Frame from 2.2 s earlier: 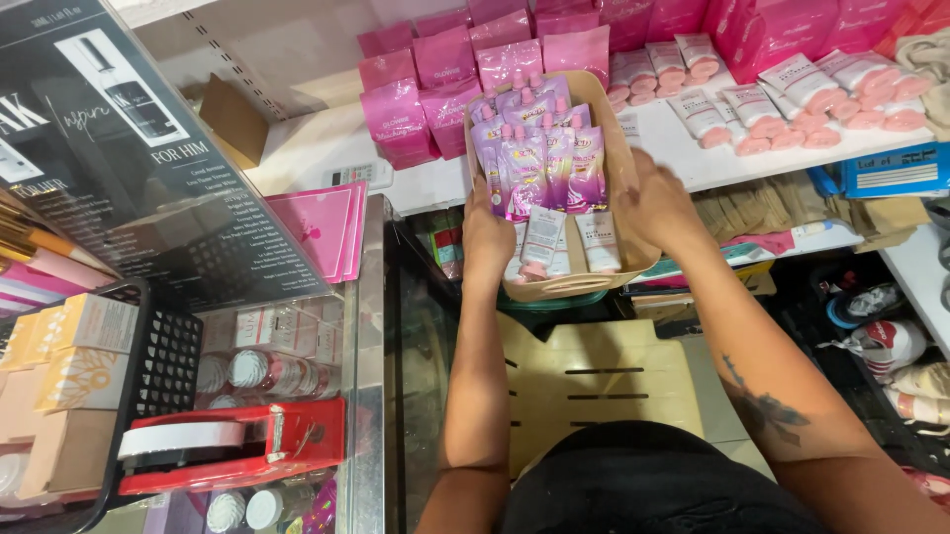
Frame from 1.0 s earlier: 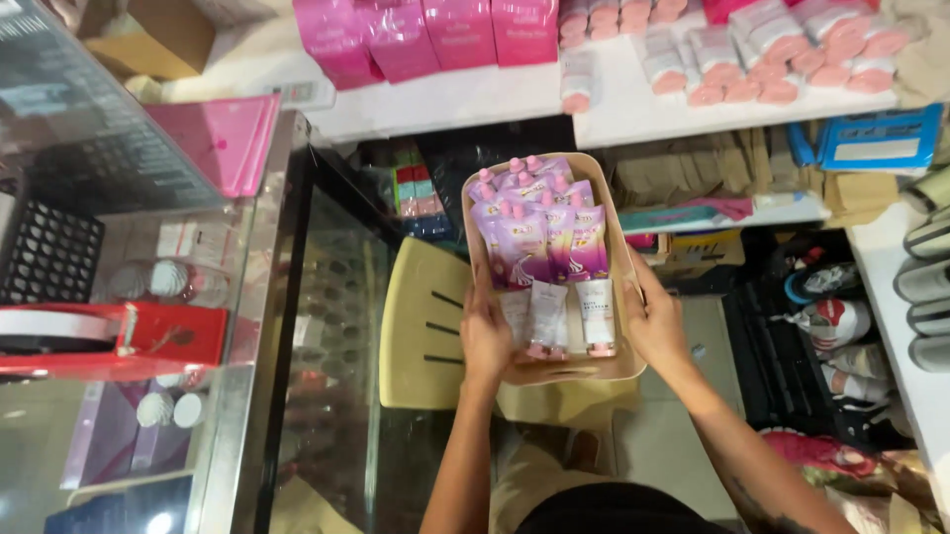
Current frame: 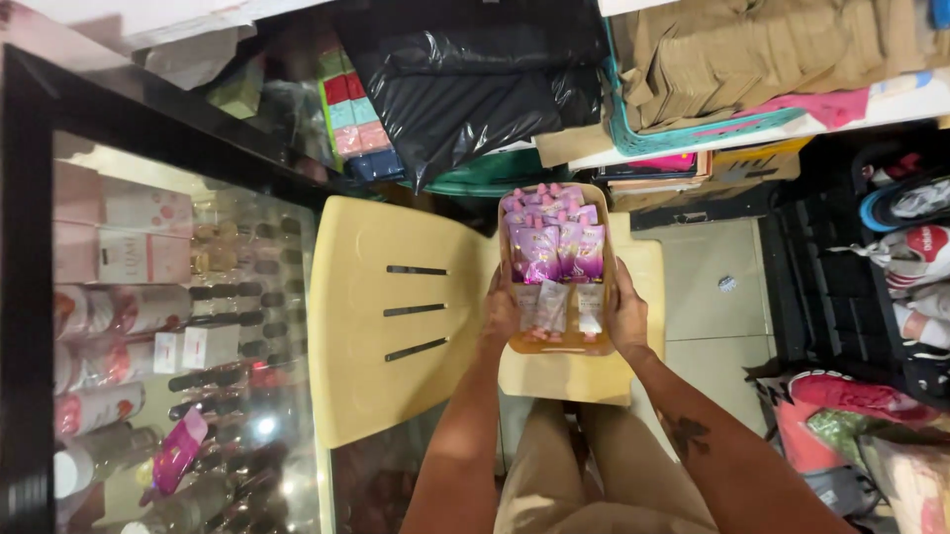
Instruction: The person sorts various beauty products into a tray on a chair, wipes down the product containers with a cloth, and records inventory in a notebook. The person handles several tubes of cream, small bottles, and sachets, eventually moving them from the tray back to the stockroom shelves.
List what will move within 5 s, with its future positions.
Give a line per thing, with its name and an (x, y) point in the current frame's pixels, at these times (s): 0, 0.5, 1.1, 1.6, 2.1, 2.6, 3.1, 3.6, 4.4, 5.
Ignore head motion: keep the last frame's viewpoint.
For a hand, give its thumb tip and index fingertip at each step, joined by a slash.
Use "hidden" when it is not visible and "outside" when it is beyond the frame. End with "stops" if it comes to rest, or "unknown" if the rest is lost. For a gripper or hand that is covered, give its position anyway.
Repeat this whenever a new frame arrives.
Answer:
left hand: (511, 293)/(504, 257) (523, 287)/(515, 253) (573, 285)/(559, 270) (579, 285)/(557, 247) (644, 220)/(611, 164) outside outside outside outside outside
right hand: (614, 287)/(619, 255) (605, 278)/(617, 246) (601, 296)/(602, 269) (608, 285)/(627, 250) (692, 220)/(731, 175) outside outside outside outside outside

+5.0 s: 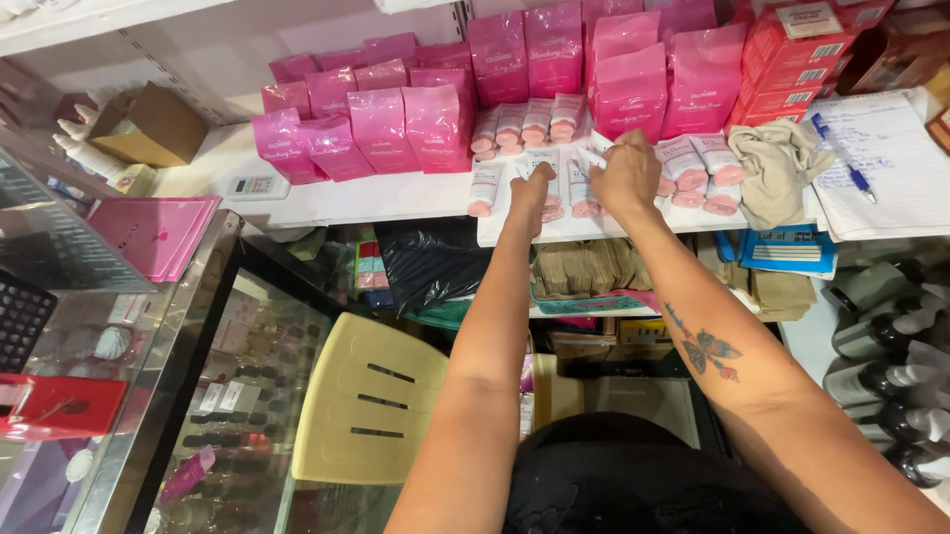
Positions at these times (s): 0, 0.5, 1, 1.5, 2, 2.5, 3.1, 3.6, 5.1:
bunch of white tubes with pink caps: (536, 169) (454, 163) (483, 170) (450, 238) (430, 353) (462, 394) (459, 396) (448, 391) hidden
bunch of white tubes with pink caps: (597, 157) (567, 148) (528, 176) (494, 232) (459, 348) (479, 387) (483, 394) (471, 394) (454, 413)
left hand: (550, 168)/(534, 179) (480, 163)/(466, 168) (500, 183)/(485, 196) (461, 234)/(467, 232) (442, 353)/(446, 350) (474, 400)/(459, 389) (465, 400)/(460, 393) (459, 410)/(450, 385) (462, 343)/(439, 309)
right hand: (593, 169)/(606, 159) (577, 135)/(570, 140) (524, 171)/(530, 175) (490, 228)/(489, 228) (458, 345)/(458, 346) (478, 387)/(479, 390) (484, 392)/(482, 394) (475, 404)/(481, 387) (465, 345)/(471, 312)

